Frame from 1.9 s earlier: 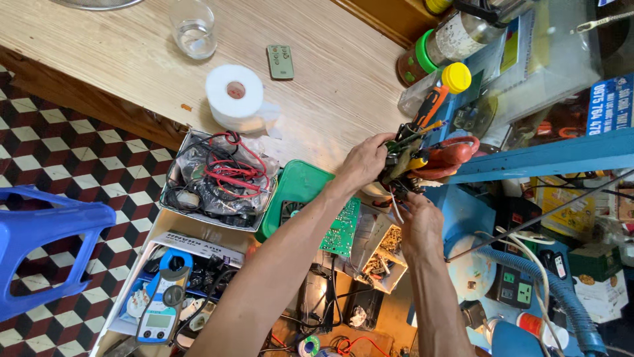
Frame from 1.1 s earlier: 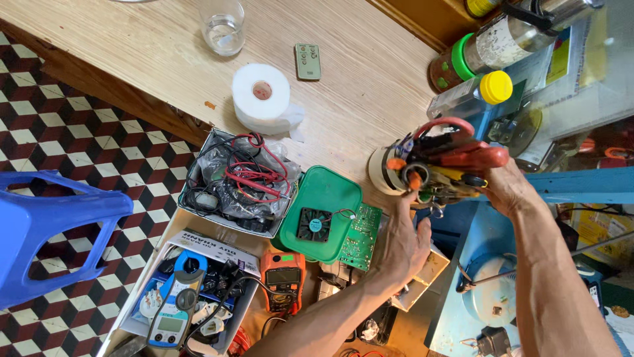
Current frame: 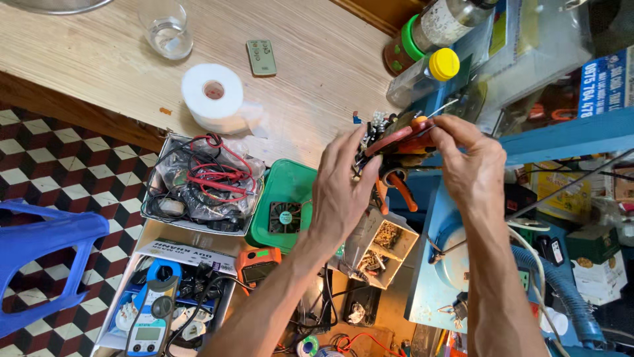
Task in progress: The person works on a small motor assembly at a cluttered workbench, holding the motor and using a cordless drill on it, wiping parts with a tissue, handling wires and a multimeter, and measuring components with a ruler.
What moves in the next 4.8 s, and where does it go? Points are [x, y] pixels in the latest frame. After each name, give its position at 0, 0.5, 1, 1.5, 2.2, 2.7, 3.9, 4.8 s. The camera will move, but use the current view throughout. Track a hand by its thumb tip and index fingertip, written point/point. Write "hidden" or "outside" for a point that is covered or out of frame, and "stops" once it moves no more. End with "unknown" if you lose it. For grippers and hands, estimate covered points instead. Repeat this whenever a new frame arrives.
white cup of hand tools: [374, 151] [358, 162] [350, 158] [360, 146] [350, 156] [349, 155] [348, 165] [359, 198]
left hand: [372, 164]/[360, 135] [412, 195]/[407, 183] [410, 198]/[406, 188] [377, 174]/[370, 137] [368, 196]/[371, 177] [367, 197]/[367, 178] [312, 176]/[311, 154] outside/[263, 335]
right hand: [434, 131]/[434, 119] [433, 152]/[445, 126] [403, 144]/[399, 128] [393, 146]/[392, 131] [389, 145]/[387, 129] [390, 152]/[389, 140] [381, 150]/[385, 121] outside

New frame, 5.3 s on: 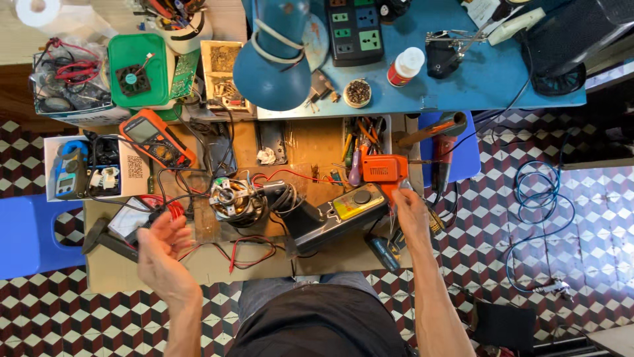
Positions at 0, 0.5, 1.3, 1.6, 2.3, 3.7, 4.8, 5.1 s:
orange soldering gun: [385, 172] [383, 172] [458, 204] [471, 228] [400, 226] [392, 213] stops
left hand: [142, 232]/[166, 215] [299, 223]/[311, 215] [325, 241]/[324, 218] [323, 241]/[322, 222] [327, 243]/[325, 225] [334, 230]/[327, 211] [358, 180]/[339, 167] [335, 167]/[335, 168]
right hand: [396, 190]/[400, 189] [380, 187]/[381, 184] [445, 222]/[445, 214] [455, 249]/[453, 240] [400, 234]/[407, 232] [348, 141]/[358, 148] [368, 152]/[373, 142] [365, 158]/[361, 163]

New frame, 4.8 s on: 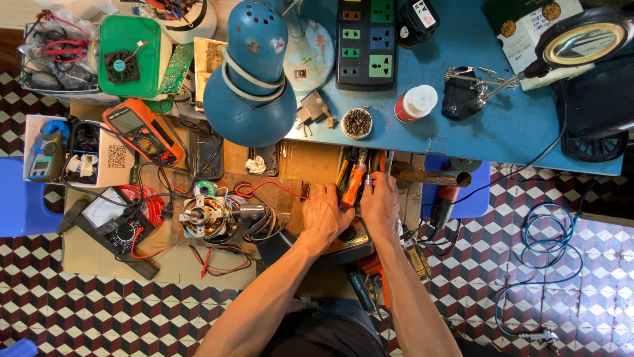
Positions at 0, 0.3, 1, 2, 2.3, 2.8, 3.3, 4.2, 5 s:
short measuring tape ruler strip: hidden hidden hidden [344, 200] [317, 216] [25, 94] [53, 152] [78, 146] [79, 164]
orange-handled screwdriver: [355, 182] [355, 188] [403, 242] [358, 190] [378, 178] [300, 108] outside outside hidden
purple-handled screwdriver: [369, 180] [369, 180] [369, 180] [371, 184] [371, 185] [375, 208] outside hidden hidden
left hand: [351, 211]/[333, 192] [329, 190]/[329, 191] [345, 203]/[338, 208] [331, 221]/[325, 223] [278, 261]/[278, 257] outside [11, 154]/[32, 153] [48, 141]/[70, 145] [52, 161]/[72, 160]
right hand: [367, 182]/[373, 172] [363, 187]/[359, 189] [412, 242]/[402, 236] [350, 200]/[368, 193] [369, 192]/[377, 207] [392, 202]/[400, 192] outside outside outside

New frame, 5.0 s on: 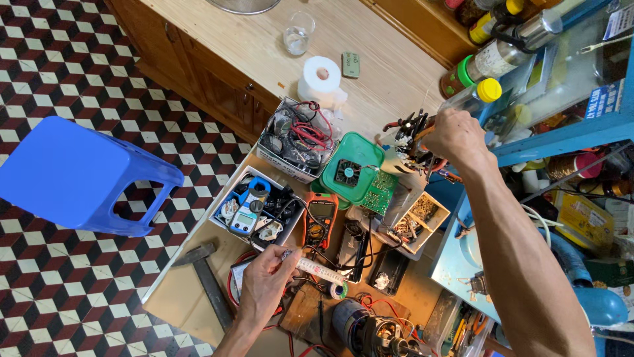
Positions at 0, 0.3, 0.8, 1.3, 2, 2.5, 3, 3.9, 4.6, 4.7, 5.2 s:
short measuring tape ruler strip: [315, 268] [314, 268] [310, 265] [309, 259] [315, 263] [355, 343] outside outside outside outside outside
orange-handled screwdriver: hidden hidden [426, 114] [413, 120] [422, 127] hidden hidden hidden hidden hidden hidden
left hand: [296, 256]/[299, 256] [296, 257]/[298, 259] [291, 252]/[293, 254] [289, 247]/[292, 250] [295, 251]/[296, 253] [316, 322]/[314, 314] outside outside outside outside/[340, 349] outside/[367, 312]
right hand: [428, 141]/[437, 132] [427, 127]/[438, 119] [432, 108]/[436, 98] [420, 121]/[410, 111] [432, 112]/[454, 78] outside outside outside outside outside outside

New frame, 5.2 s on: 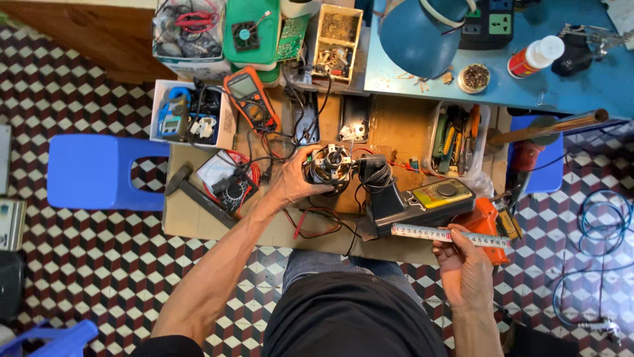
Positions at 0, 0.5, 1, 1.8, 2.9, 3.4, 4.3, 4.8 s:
short measuring tape ruler strip: [451, 236] [425, 262] [426, 248] [396, 240] [353, 179] stops
small electric motor assembly: [329, 168] [338, 168] [335, 179] [324, 183] stops
left hand: [330, 190]/[319, 146] [340, 188]/[327, 150] [333, 173]/[326, 168] [339, 207]/[347, 206] [332, 166]/[332, 158] [337, 170]/[337, 160] stops
right hand: [457, 234]/[452, 226] [432, 261]/[429, 255] [433, 246]/[430, 239] [401, 253]/[407, 237] [352, 191]/[351, 181] stops

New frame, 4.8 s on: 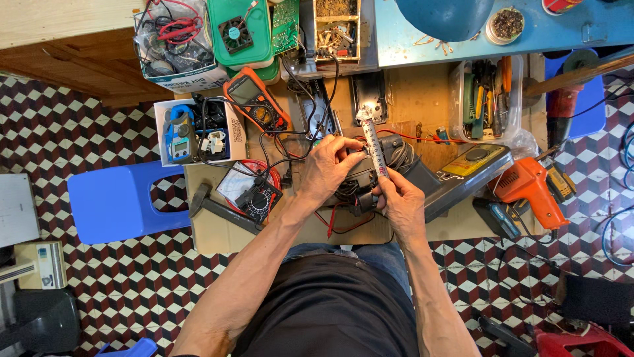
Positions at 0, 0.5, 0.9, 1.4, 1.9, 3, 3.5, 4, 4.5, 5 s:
short measuring tape ruler strip: [378, 163] [379, 162] [379, 162] [374, 159] [372, 155] [373, 148] stops
left hand: [363, 157]/[360, 146] [363, 156]/[360, 147] [362, 156]/[360, 146] [362, 151]/[360, 143] [366, 141]/[366, 139] stops

